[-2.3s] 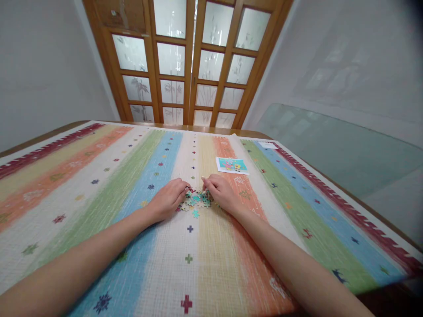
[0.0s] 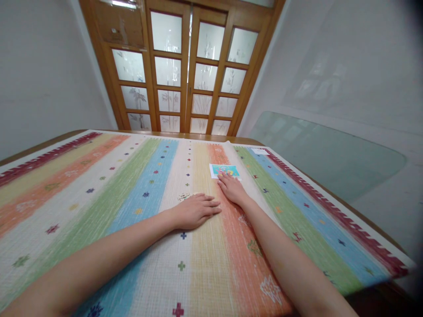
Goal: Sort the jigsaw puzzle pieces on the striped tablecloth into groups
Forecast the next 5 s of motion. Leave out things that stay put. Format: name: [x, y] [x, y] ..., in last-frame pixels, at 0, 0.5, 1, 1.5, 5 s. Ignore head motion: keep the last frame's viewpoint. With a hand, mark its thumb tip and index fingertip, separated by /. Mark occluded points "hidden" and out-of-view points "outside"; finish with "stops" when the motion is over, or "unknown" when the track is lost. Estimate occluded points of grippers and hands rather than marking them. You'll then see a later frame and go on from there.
cartoon picture card: [225, 172] [203, 179] [161, 171] [147, 168] [152, 168]
pile of jigsaw pieces: [192, 199] [174, 200] [155, 201] [136, 201] [135, 191]
left hand: [213, 216]/[224, 213] [188, 209]/[196, 207] [152, 203]/[161, 200] [150, 200]/[158, 196] unknown
right hand: [219, 182]/[218, 176] [199, 192]/[195, 185] [159, 185]/[155, 179] [157, 169]/[153, 164] unknown

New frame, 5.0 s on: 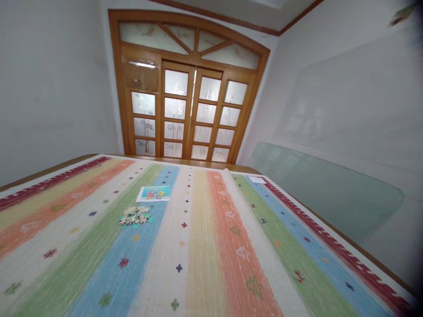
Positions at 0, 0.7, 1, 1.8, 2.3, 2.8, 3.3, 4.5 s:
cartoon picture card: [154, 193] [154, 193] [154, 193] [154, 193] [154, 193] [154, 193] [154, 193] [186, 195]
pile of jigsaw pieces: [135, 216] [135, 216] [135, 216] [135, 216] [135, 216] [138, 214] [145, 218] [178, 234]

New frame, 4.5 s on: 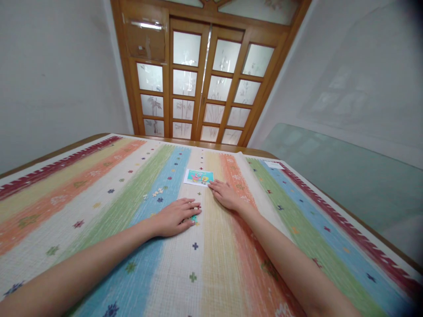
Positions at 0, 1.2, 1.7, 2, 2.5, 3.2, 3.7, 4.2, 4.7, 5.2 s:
turquoise jigsaw piece: hidden hidden hidden hidden hidden [200, 208] [211, 200] [215, 200] [216, 201] hidden
left hand: [195, 224]/[204, 213] [190, 207]/[193, 197] [186, 193]/[192, 193] [190, 204]/[195, 196] [197, 226]/[197, 204] stops
right hand: [214, 191]/[208, 186] [216, 202]/[211, 192] [215, 203]/[210, 194] [214, 204]/[208, 200] [202, 213]/[199, 207] [201, 211]/[199, 210] [212, 198]/[211, 200] [216, 199]/[218, 203] [217, 199]/[220, 203] [210, 210]/[206, 211]

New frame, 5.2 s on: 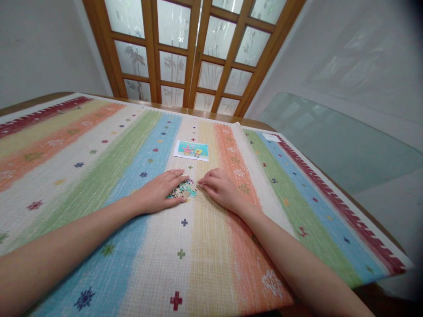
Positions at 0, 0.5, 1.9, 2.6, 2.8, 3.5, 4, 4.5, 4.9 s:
multicolored jigsaw piece: hidden [195, 184] [216, 174] stops
turquoise jigsaw piece: hidden hidden hidden hidden hidden hidden [193, 193] [198, 188] [217, 171]
left hand: [186, 201]/[188, 179] [183, 201]/[190, 184] [183, 201]/[190, 183] [183, 201]/[190, 182] [182, 201]/[188, 183] [181, 200]/[181, 191] stops
right hand: [202, 185]/[198, 186] [201, 189]/[194, 185] [218, 172]/[218, 176] [221, 169]/[220, 170] [220, 171]/[216, 169] [195, 196]/[192, 189] [196, 196]/[196, 194] [201, 188]/[203, 188] [220, 170]/[221, 173]

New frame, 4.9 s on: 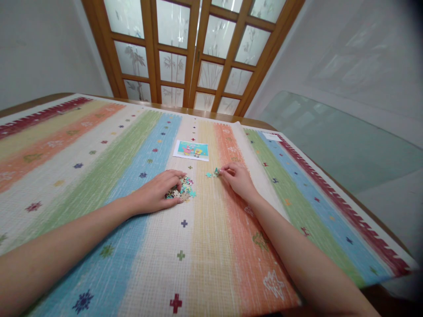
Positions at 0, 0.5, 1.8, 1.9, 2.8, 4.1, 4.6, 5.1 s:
right hand: [220, 170]/[221, 173] [223, 172]/[224, 175] [196, 198]/[189, 188] [194, 201]/[188, 187] [194, 191]/[194, 194] [195, 192]/[192, 188] stops

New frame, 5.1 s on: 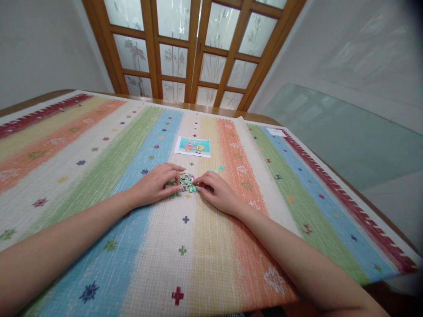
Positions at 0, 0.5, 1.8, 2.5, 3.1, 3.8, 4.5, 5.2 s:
pile of jigsaw pieces: [185, 183] [183, 185] [182, 185] [176, 188] stops
turquoise jigsaw piece: hidden hidden hidden [179, 196] [176, 203] [206, 169] [201, 168] [201, 169]
left hand: [182, 188]/[178, 187] [178, 178]/[175, 184] [175, 191]/[179, 190] [169, 179]/[175, 183] [169, 179]/[176, 184] [169, 180]/[175, 184] [172, 180]/[176, 184] [175, 181]/[177, 181]
right hand: [199, 188]/[193, 186] [198, 187]/[193, 185] [192, 198]/[186, 196] [179, 198]/[177, 191] [178, 206]/[178, 202] [209, 166]/[211, 168] [206, 170]/[204, 169] [178, 210]/[171, 197]

